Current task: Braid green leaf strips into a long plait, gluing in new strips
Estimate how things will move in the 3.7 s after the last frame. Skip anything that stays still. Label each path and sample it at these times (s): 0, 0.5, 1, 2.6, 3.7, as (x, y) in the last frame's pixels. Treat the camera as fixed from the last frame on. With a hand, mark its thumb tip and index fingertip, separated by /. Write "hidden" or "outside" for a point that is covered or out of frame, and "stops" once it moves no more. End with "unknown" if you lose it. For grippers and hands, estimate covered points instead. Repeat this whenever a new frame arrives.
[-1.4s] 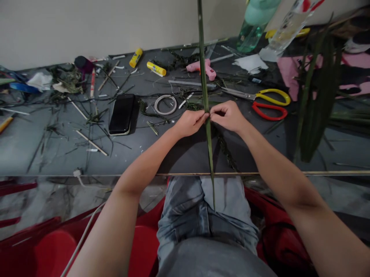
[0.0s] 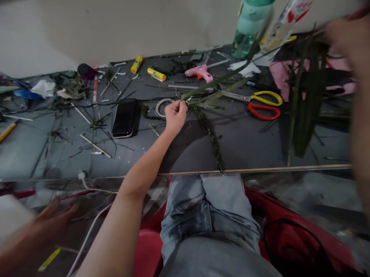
green leaf strip: (209, 116) (209, 115) (207, 122) (195, 110) (216, 117)

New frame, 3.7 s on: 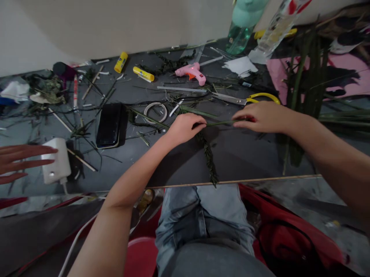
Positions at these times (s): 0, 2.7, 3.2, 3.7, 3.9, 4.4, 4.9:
green leaf strip: (208, 123) (153, 126) (201, 139) (210, 156) (212, 157) (229, 176) (204, 139)
scissors with red and yellow handles: (251, 102) (249, 101) (230, 129) (216, 139) (218, 134) (224, 122) (222, 124)
left hand: (204, 125)/(206, 126) (195, 112)/(197, 114) (247, 184)/(249, 184) (250, 210)/(264, 208) (254, 214)/(268, 218) (248, 209)/(258, 198) (195, 99)/(200, 111)
right hand: (233, 123)/(232, 125) (236, 104)/(241, 113) (212, 144)/(217, 147) (194, 143)/(199, 157) (196, 149)/(206, 148) (195, 149)/(215, 136) (196, 144)/(211, 136)

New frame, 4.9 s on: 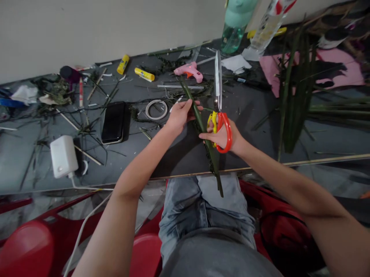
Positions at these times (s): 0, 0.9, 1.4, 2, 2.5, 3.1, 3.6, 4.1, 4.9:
green leaf strip: (203, 131) (169, 125) (172, 132) (172, 129) (172, 133) (171, 134) (169, 131) (172, 128) (195, 106)
scissors with red and yellow handles: (219, 116) (243, 116) (239, 114) (236, 113) (231, 116) (239, 100) (236, 102) stops
left hand: (194, 94)/(199, 105) (185, 93)/(181, 104) (193, 101)/(187, 113) (185, 91)/(185, 104) (193, 101)/(188, 115) (190, 99)/(188, 111) (178, 88)/(180, 100) (149, 76)/(162, 82) (178, 80)/(191, 83)
right hand: (196, 136)/(209, 128) (247, 113)/(237, 128) unknown

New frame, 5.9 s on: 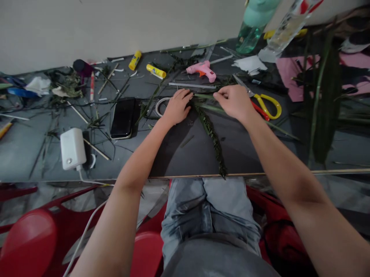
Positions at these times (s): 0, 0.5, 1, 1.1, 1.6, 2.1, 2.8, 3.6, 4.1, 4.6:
green leaf strip: (240, 110) (245, 80) (212, 112) (217, 112) (220, 115) (219, 123) (215, 118) (217, 119) (210, 117) (212, 116)
pink glue gun: (202, 69) (202, 69) (202, 69) (202, 69) (202, 69) (202, 69) (202, 69) (202, 69) (200, 69) (209, 57)
long green leaf plait: (214, 138) (220, 147) (224, 152) (226, 152) (226, 149) (224, 145) (222, 147) (222, 149) (214, 144) (215, 144)
short dark braided leaf piece: (184, 62) (184, 62) (184, 62) (184, 62) (184, 62) (184, 62) (184, 62) (184, 62) (184, 62) (184, 54)
left hand: (188, 107)/(194, 96) (189, 111)/(190, 115) (200, 112)/(197, 111) (193, 107)/(194, 99) (208, 114)/(208, 110) (204, 110)/(202, 110) (200, 107)/(200, 105) (198, 107)/(199, 105) (194, 105)/(196, 105) (195, 104)/(196, 105)
right hand: (213, 94)/(213, 100) (230, 81)/(227, 87) (197, 123)/(205, 120) (198, 122)/(202, 118) (200, 118)/(205, 118) (213, 90)/(209, 99) (204, 113)/(214, 119) (209, 107)/(214, 115) (199, 73)/(213, 70) (211, 68)/(216, 73)

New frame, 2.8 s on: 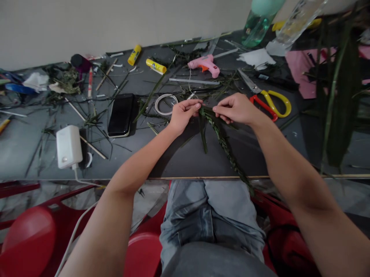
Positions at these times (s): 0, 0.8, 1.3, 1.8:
pink glue gun: (205, 64) (205, 64) (204, 63) (215, 49)
long green leaf plait: (226, 148) (226, 150) (218, 144) (220, 144)
short dark braided leaf piece: (187, 55) (187, 55) (187, 55) (185, 45)
right hand: (206, 110)/(217, 118) (212, 104)/(217, 113) (201, 68)/(217, 65) (214, 62)/(219, 68)

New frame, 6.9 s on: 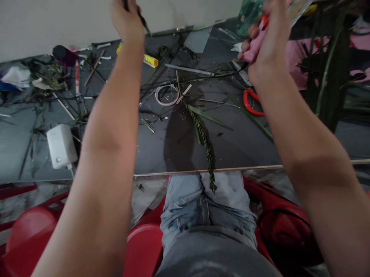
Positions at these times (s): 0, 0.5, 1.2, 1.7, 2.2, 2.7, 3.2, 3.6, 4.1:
green leaf strip: (209, 118) (209, 118) (223, 122) (233, 117) (227, 115) (222, 113) (218, 115) stops
pink glue gun: (258, 40) (222, 56) (212, 83) (219, 79) (218, 79) (213, 83) (222, 79) (227, 77) (225, 78)
long green leaf plait: (208, 145) (208, 145) (216, 148) (220, 149) (219, 148) (220, 149) (216, 146) stops
short dark braided leaf piece: (196, 49) (186, 48) stops
right hand: (265, 14)/(259, 21) (202, 75)/(219, 75) (199, 111)/(211, 99) (203, 107)/(217, 96) (203, 108)/(216, 96) (200, 108)/(213, 97) unknown

